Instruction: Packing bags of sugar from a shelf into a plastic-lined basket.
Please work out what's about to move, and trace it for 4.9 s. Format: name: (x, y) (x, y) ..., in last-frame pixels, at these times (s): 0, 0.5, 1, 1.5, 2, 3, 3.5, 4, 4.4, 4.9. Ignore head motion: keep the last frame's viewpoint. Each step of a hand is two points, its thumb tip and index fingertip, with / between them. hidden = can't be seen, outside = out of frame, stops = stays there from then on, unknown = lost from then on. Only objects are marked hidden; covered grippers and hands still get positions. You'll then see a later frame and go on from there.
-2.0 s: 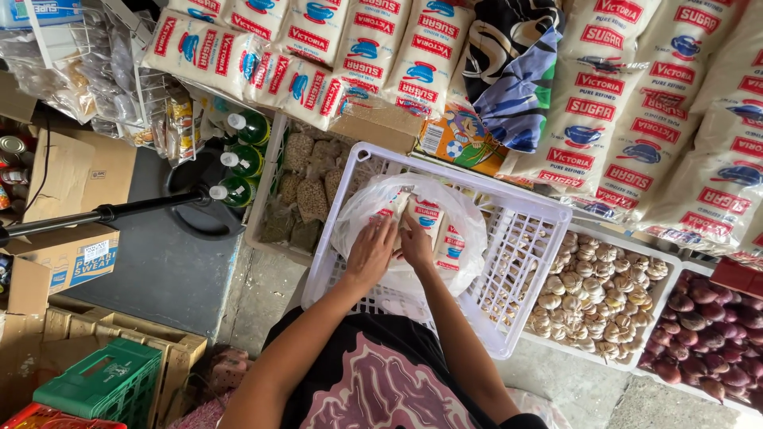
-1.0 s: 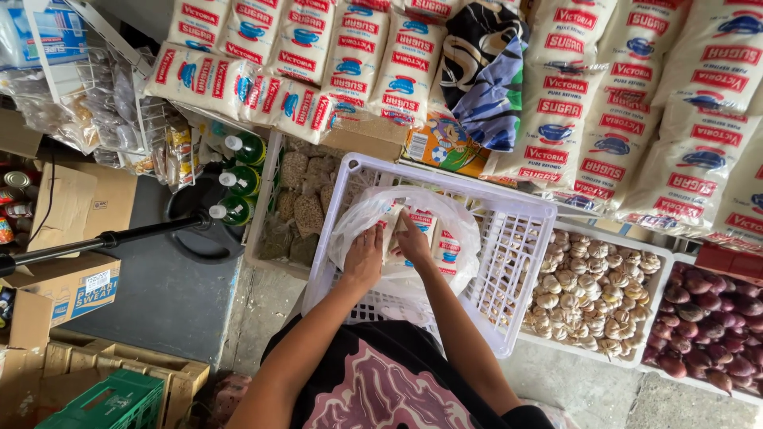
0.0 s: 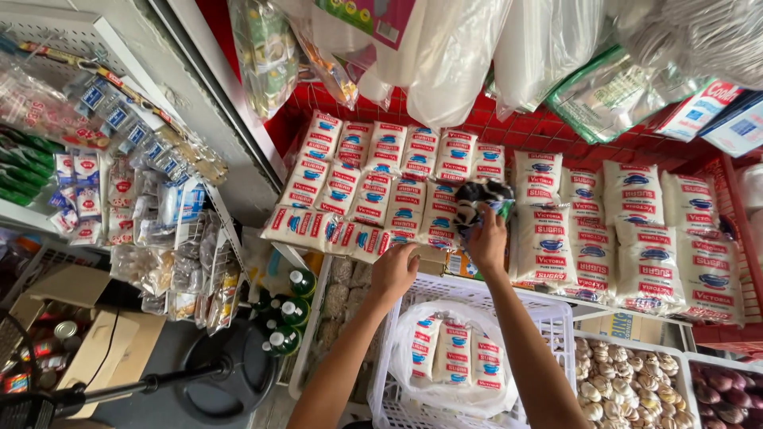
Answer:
blue and black floral cloth: (482, 209) (431, 221) (425, 227) (427, 227) (432, 228) (430, 224) (466, 246) (468, 253) (437, 264) (445, 241)
small Victoria sugar bag: (386, 148) (386, 148) (386, 148) (380, 159) (375, 180) (423, 226) (443, 231) (453, 224) (465, 221) (467, 224)
left hand: (416, 257)/(415, 244) (371, 220)/(372, 201) (375, 172)/(377, 164) (379, 174)/(378, 168) (380, 213)/(392, 180) (423, 219)/(432, 209) (431, 208)/(443, 198) (434, 194)/(441, 204) (449, 190)/(446, 206) (479, 260)/(472, 223)
right hand: (483, 225)/(486, 201) (411, 214)/(410, 206) (385, 224)/(393, 211) (383, 221)/(397, 209) (387, 230)/(395, 208) (442, 214)/(445, 191) (479, 225)/(490, 208) (481, 221)/(484, 203) (472, 235)/(475, 213) (459, 246)/(462, 224)

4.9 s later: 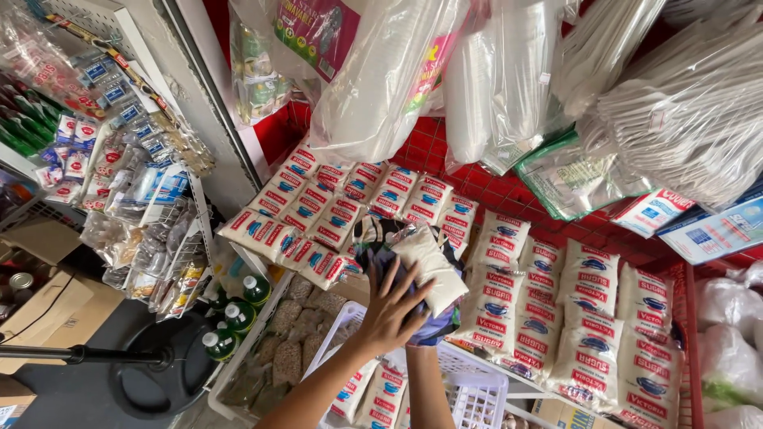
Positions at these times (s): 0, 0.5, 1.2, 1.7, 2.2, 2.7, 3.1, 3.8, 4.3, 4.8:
blue and black floral cloth: (411, 286) (426, 284) (433, 297) (452, 284) (416, 266) (414, 266) (431, 273) (434, 284) (476, 262) (445, 262)
small Victoria sugar bag: (430, 272) (445, 261) (449, 271) (448, 265) (420, 275) (392, 285) (407, 300) (420, 320) (416, 288) (406, 290)
left hand: (424, 308)/(425, 269) (396, 276)/(388, 238) (413, 250)/(399, 224) (448, 252)/(441, 227) (389, 256)/(423, 256) (395, 264)/(415, 264) (393, 288)/(402, 291) (427, 319)/(423, 301) (417, 298)/(413, 285) (408, 298)/(403, 292)
right hand: (414, 291)/(423, 270) (420, 276)/(431, 254) (464, 279)/(442, 251) (463, 275)/(456, 247) (404, 277)/(403, 258) (414, 261)/(414, 244) (439, 253)/(439, 244) (431, 265)/(438, 255) (491, 250)/(501, 250) (437, 262)/(449, 243)

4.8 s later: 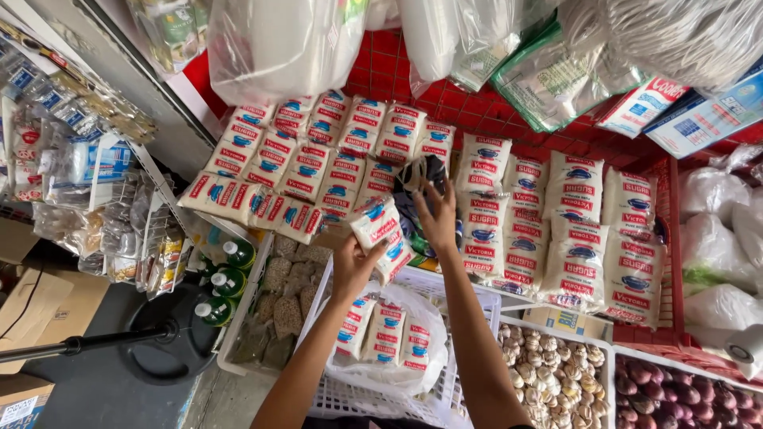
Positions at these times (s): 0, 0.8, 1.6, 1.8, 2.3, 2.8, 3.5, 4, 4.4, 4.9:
blue and black floral cloth: (420, 200) (436, 199) stops
small Victoria sugar bag: (381, 238) (381, 321) (400, 374) (398, 374) (391, 341) (387, 340) (388, 334) stops
left hand: (385, 246)/(378, 240) (394, 291)/(392, 289) (399, 332)/(391, 325) (381, 347)/(373, 351) (384, 353)/(378, 343) (380, 365)/(373, 338) (385, 359)/(377, 340) (381, 362)/(371, 332) (356, 333)/(369, 310) (354, 332)/(367, 308)
right hand: (410, 202)/(420, 181) (387, 349)/(395, 314) (398, 364)/(407, 359) (400, 356)/(406, 362) (392, 330)/(398, 335) (388, 343)/(410, 334) (387, 357)/(405, 342) (385, 350)/(398, 344) (381, 353)/(396, 354) (382, 353)/(399, 345)

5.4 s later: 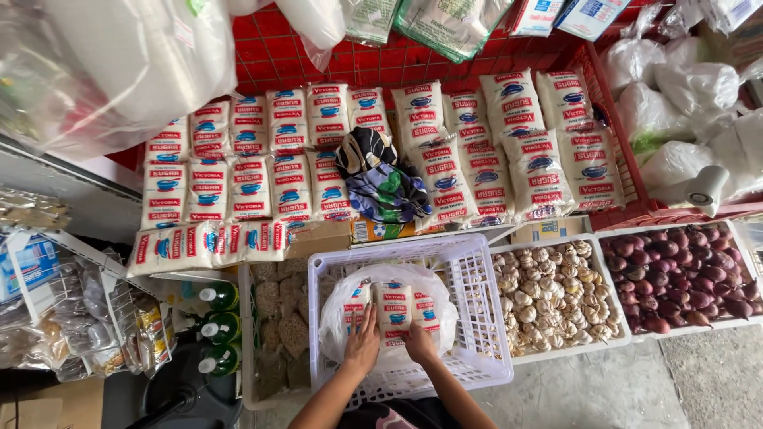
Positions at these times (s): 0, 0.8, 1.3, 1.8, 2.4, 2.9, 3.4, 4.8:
blue and black floral cloth: (381, 176) (381, 176) (381, 176) (381, 176) (319, 177) (352, 186) (355, 189) (363, 191)
small Victoria sugar bag: (328, 114) (328, 114) (328, 114) (328, 114) (328, 114) (328, 114) (319, 113) (300, 118)
left hand: (373, 338)/(375, 319) (369, 348)/(374, 318) (381, 352)/(386, 319) (350, 259)/(355, 238) (289, 196)/(295, 177) (322, 153)/(331, 125) (306, 138)/(341, 109) (289, 123)/(282, 111)
right hand: (402, 335)/(410, 323) (399, 336)/(410, 308) (397, 341)/(395, 306) (377, 219)/(376, 193) (332, 175)/(335, 151) (370, 171)/(372, 164) (376, 177)/(371, 172) (382, 175)/(379, 168)

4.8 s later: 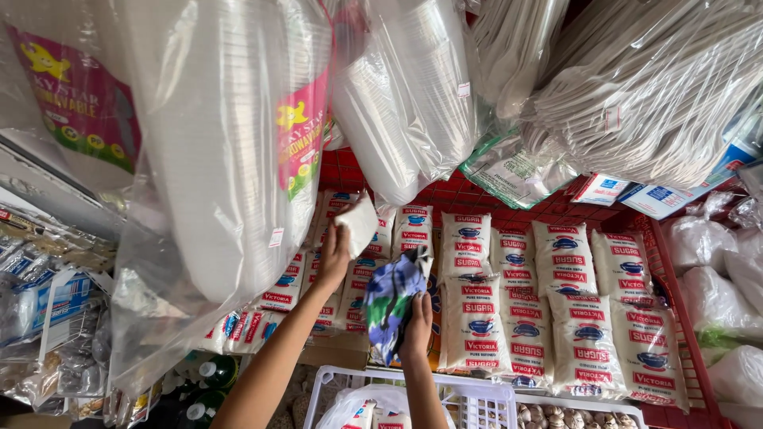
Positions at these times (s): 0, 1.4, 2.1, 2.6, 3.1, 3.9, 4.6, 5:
blue and black floral cloth: (396, 304) (367, 317) (439, 326) (427, 348) (439, 323) (446, 320) (374, 344) (393, 332)
small Victoria sugar bag: (356, 225) hidden (401, 338) (417, 330) (423, 310) (421, 304) (396, 355) (380, 386)
left hand: (344, 227)/(341, 211) (380, 328)/(379, 309) (364, 309)/(403, 303) (410, 291)/(411, 269) (428, 403)/(420, 349) (342, 277)/(345, 271) (377, 288)/(391, 266) (385, 341)/(402, 336)
right hand: (420, 295)/(417, 285) (381, 311)/(391, 281) (439, 303)/(409, 292) (427, 327)/(401, 307) (465, 363)/(445, 335) (425, 325)/(421, 294) (376, 362)/(394, 322) (403, 327)/(402, 308)

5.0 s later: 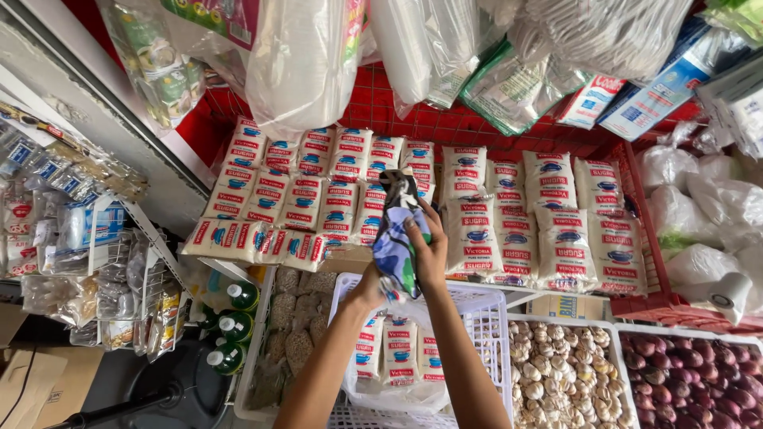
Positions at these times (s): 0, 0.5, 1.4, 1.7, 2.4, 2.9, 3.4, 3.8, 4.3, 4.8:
blue and black floral cloth: (399, 238) (410, 230) (426, 240) (428, 235) (436, 237) (422, 206) stops
small Victoria sugar bag: (389, 286) (414, 263) (405, 262) (402, 262) (387, 273) (396, 278) (404, 319) (399, 368) (410, 361) (418, 362)
left hand: (392, 251)/(405, 248) (413, 266)/(416, 219) (420, 273)/(418, 244) (413, 281)/(408, 246) (371, 264)/(374, 244) (398, 285)/(391, 264) (399, 332)/(400, 314) (391, 362)/(389, 361) (399, 355)/(394, 333) (398, 372)/(400, 350)
right hand: (409, 225)/(407, 213) (434, 236)/(423, 221) (432, 241)/(439, 227) (440, 239)/(429, 237) (433, 238)/(451, 227) (434, 221)/(444, 206) (419, 328)/(414, 312) (407, 357)/(408, 348) (421, 344)/(422, 341) (432, 348)/(432, 348)

